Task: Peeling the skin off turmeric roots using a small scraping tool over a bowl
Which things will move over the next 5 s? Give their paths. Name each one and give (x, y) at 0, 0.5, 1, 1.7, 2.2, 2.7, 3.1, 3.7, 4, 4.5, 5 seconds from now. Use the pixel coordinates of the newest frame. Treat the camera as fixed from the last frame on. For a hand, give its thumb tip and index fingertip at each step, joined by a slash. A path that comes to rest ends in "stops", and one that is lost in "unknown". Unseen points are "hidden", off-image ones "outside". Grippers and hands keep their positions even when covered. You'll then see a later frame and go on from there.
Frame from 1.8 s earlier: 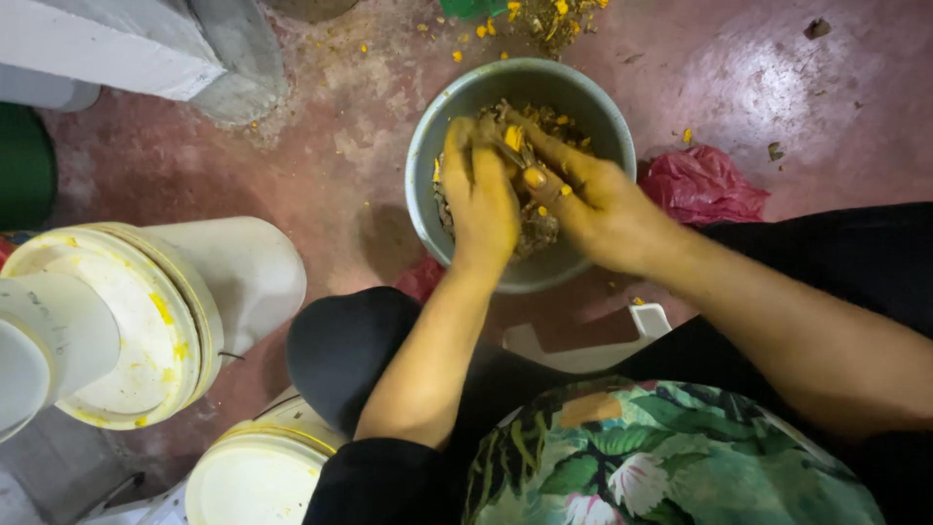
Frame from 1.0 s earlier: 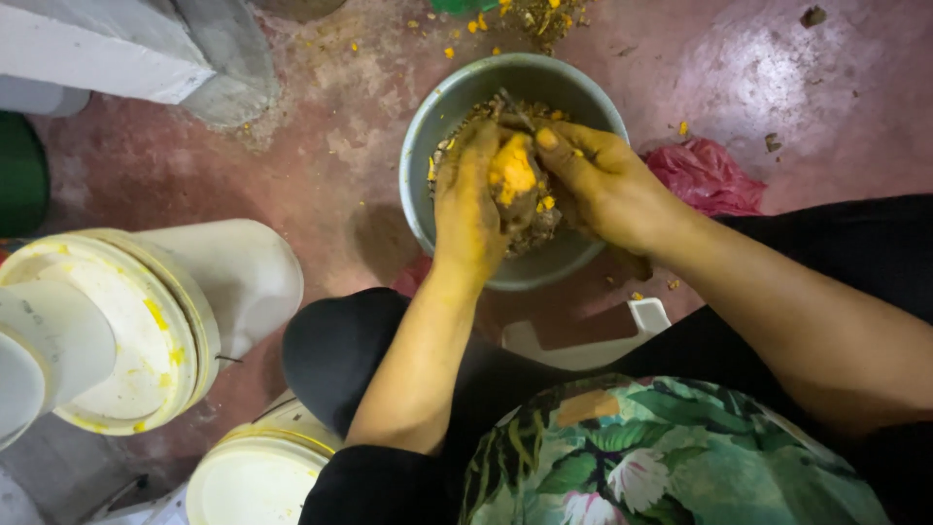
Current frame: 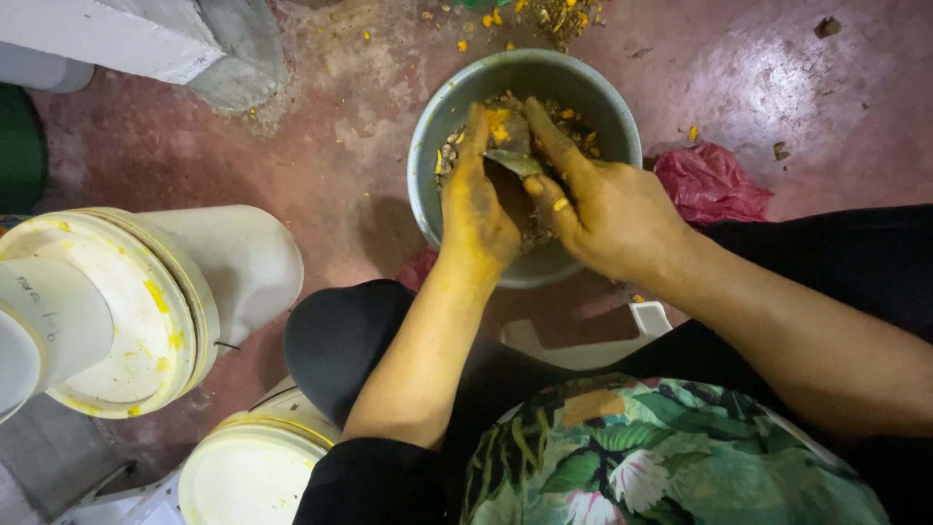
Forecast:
small metal knife: (522, 165) (528, 144) (564, 108) (515, 176) (549, 94) (513, 171) (522, 162) (563, 85) (518, 153) (566, 170) (607, 60)
large turmeric root: (503, 131) (482, 139) (572, 168) (498, 142) (572, 194) (494, 139) (500, 141) (544, 169) (484, 143) (461, 121) (463, 126)
left hand: (475, 109)/(503, 104) (494, 133)/(490, 123) (588, 173)/(566, 145) (466, 117)/(483, 106) (540, 151)/(554, 149) (461, 114)/(464, 101) (475, 136)/(490, 147) (518, 150)/(519, 137) (469, 102)/(490, 104) (428, 93)/(456, 82) (428, 92)/(463, 89)
right hand: (533, 185)/(534, 105) (541, 169)/(527, 119) (567, 143)/(560, 193) (530, 194)/(534, 105) (555, 132)/(559, 160) (537, 188)/(526, 136) (544, 179)/(523, 121) (568, 111)/(558, 96) (532, 170)/(542, 147) (540, 184)/(538, 151) (564, 134)/(577, 113)

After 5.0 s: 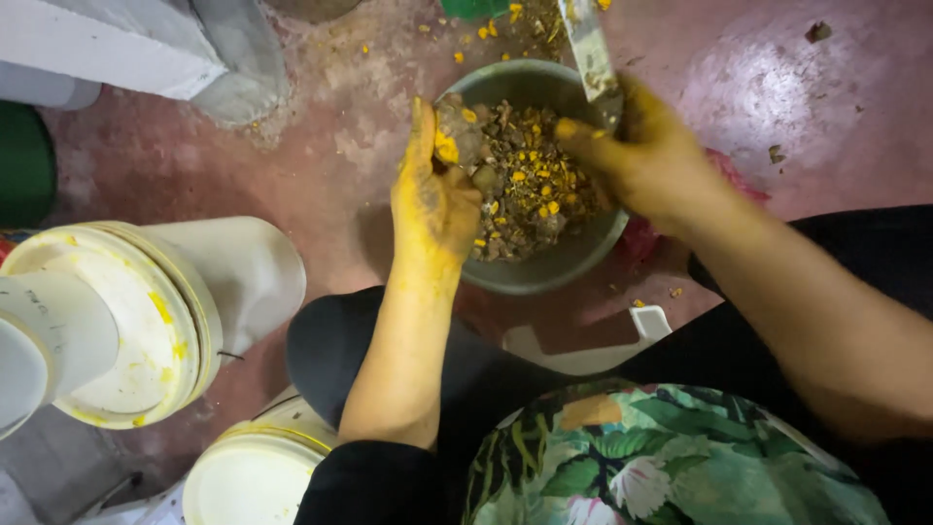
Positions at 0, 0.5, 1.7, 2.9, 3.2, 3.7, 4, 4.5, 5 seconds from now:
small metal knife: (595, 70) (497, 188) (491, 179) (496, 185) (499, 144) (515, 121) (487, 196) (494, 183) (492, 192)
large turmeric root: (456, 136) (477, 146) (475, 146) (474, 147) (479, 151) (480, 152) (455, 148) stops
left hand: (421, 104)/(455, 100) (459, 105)/(472, 128) (428, 125)/(465, 118) (453, 118)/(471, 114) (482, 140)/(491, 126) (459, 114)/(462, 122) (396, 107)/(451, 104) (421, 114)/(438, 117) (420, 122)/(443, 127)
right hand: (555, 142)/(567, 121) (512, 218)/(538, 194) (517, 206)/(532, 197) (526, 214)/(544, 192) (526, 177)/(537, 170) (541, 147)/(554, 209) (512, 218)/(534, 212) (522, 215)/(547, 202) (520, 218)/(553, 206)

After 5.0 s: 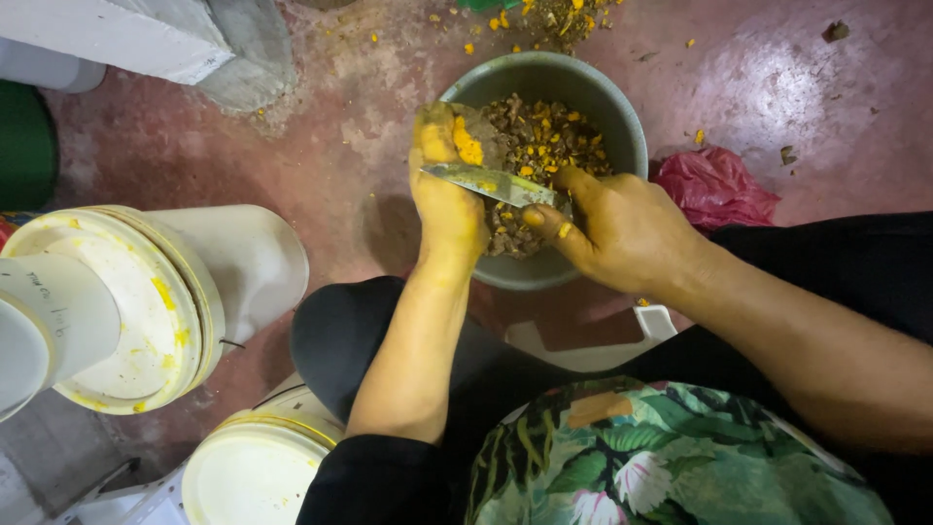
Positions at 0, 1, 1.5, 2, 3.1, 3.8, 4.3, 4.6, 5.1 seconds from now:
small metal knife: (506, 187) (508, 180) (509, 167) (507, 134) (504, 177) (499, 197) (510, 187) (508, 190) (487, 186)
large turmeric root: (471, 140) (475, 134) (476, 136) hidden (484, 140) (489, 158) (477, 177) (468, 176) (468, 182)
left hand: (435, 113)/(458, 119) (449, 111)/(483, 112) (452, 118)/(486, 129) (500, 139)/(512, 126) (446, 115)/(473, 127) (485, 130)/(499, 122) (467, 127)/(486, 150) (451, 124)/(470, 149) (449, 142)/(465, 144)
right hand: (533, 214)/(567, 203) (543, 209)/(564, 190) (536, 194)/(557, 193) (541, 166)/(554, 189) (539, 205)/(555, 194) (529, 225)/(551, 200) (543, 207)/(568, 178) (544, 216)/(564, 191) (535, 214)/(547, 211)

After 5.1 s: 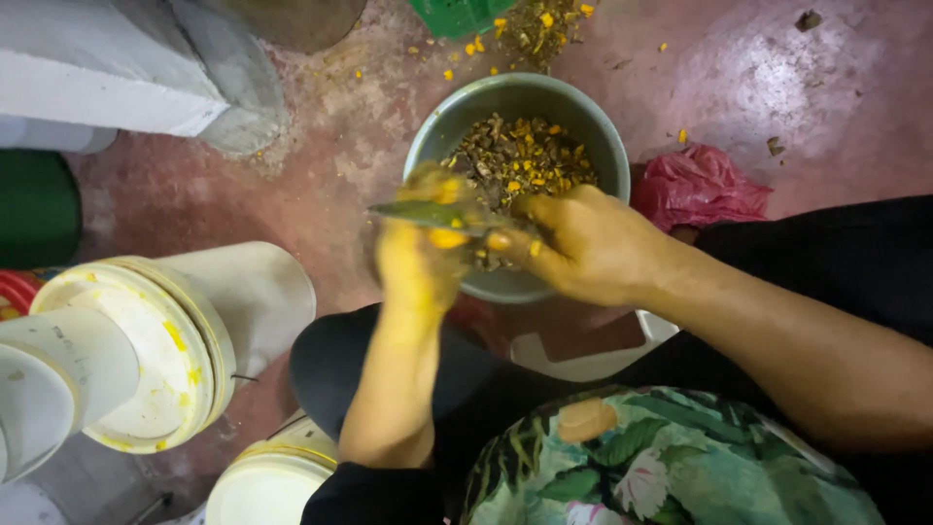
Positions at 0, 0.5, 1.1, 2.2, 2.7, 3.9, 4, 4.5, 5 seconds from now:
small metal knife: (455, 217) (450, 220) (468, 230) (494, 154) (472, 179) (474, 249) (476, 250) (489, 212) (489, 205)
large turmeric root: (445, 211) (443, 216) (452, 196) (383, 238) (408, 198) (485, 200) (494, 200) (438, 198) (437, 194)
left hand: (421, 176)/(439, 175) (436, 175)/(446, 192) (429, 171)/(439, 168) (354, 196)/(383, 193) (371, 149)/(420, 166) (457, 174)/(475, 171) (488, 204)/(479, 169) (420, 181)/(432, 193) (408, 170)/(420, 187)
right hand: (500, 241)/(517, 235) (490, 244)/(519, 226) (505, 253)/(518, 229) (527, 180)/(552, 212) (512, 214)/(506, 190) (501, 265)/(541, 231) (496, 267)/(543, 230) (500, 227)/(554, 199) (508, 218)/(558, 193)

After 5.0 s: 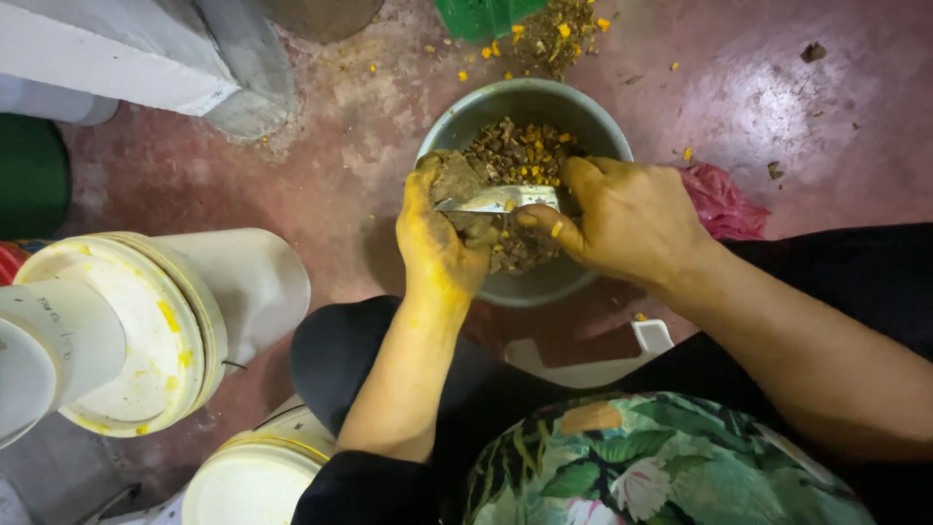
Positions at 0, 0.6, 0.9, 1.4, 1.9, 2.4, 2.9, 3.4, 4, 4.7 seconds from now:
small metal knife: (510, 198) (482, 186) (489, 187) (499, 187) (515, 198) (500, 209) (486, 220) (501, 197) (478, 228) (504, 180)
large turmeric root: (458, 184) (494, 174) (478, 215) (497, 198) (512, 209) (484, 215) (483, 229) (479, 221) (472, 228) (483, 214)
left hand: (431, 158)/(442, 176) (457, 160)/(476, 167) (452, 182)/(462, 179) (479, 171)/(476, 170) (510, 199)/(513, 205) (470, 203)/(489, 203) (460, 208)/(457, 207) (465, 212)/(477, 210) (450, 214)/(455, 214) (459, 209)/(463, 204)
right hand: (530, 212)/(579, 192) (510, 199)/(547, 189) (543, 197)/(560, 206) (525, 198)/(529, 188) (538, 200)/(550, 209) (553, 210)/(546, 197) (524, 237)/(520, 227) (528, 219)/(525, 210) (514, 246)/(513, 241) (531, 207)/(530, 204)

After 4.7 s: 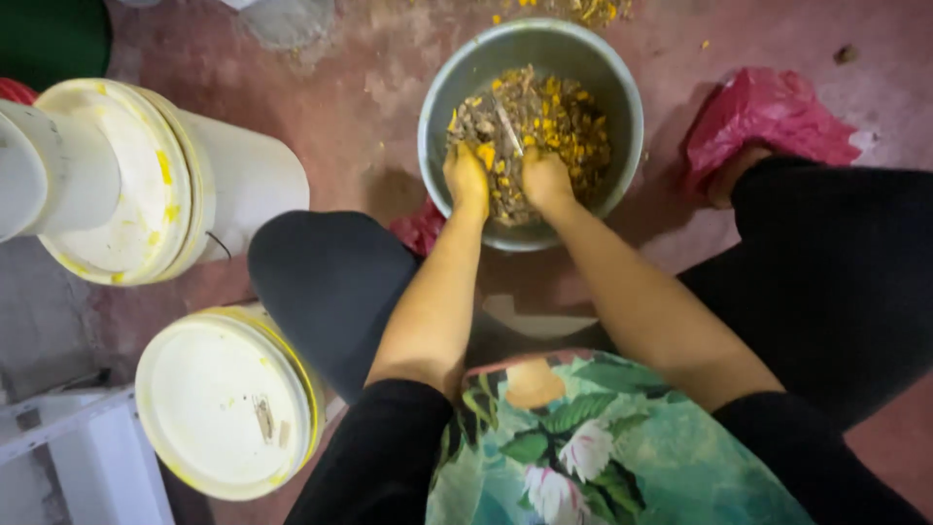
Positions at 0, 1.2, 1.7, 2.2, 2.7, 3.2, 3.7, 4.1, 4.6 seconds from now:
small metal knife: (512, 136) (481, 162) (479, 158) (477, 155) (476, 151) (508, 141) (473, 157) (520, 144) (474, 154)
large turmeric root: (483, 155) (474, 152) (511, 174) (467, 153) (467, 148) (490, 142) (469, 146) (503, 160) (473, 146)
left hand: (459, 142)/(466, 144) (458, 135)/(475, 148) (505, 166)/(497, 164) (449, 133)/(466, 142) (450, 134)/(453, 134) (489, 136)/(502, 140) (472, 136)/(475, 146) (489, 148)/(493, 155) (452, 134)/(473, 142)
right hand: (532, 167)/(532, 166) (507, 168)/(511, 189) (522, 184)/(524, 178) (508, 181)/(506, 180) (508, 176)/(507, 183) (527, 179)/(526, 179) (502, 162)/(505, 181) (530, 165)/(530, 164) (505, 162)/(508, 180)

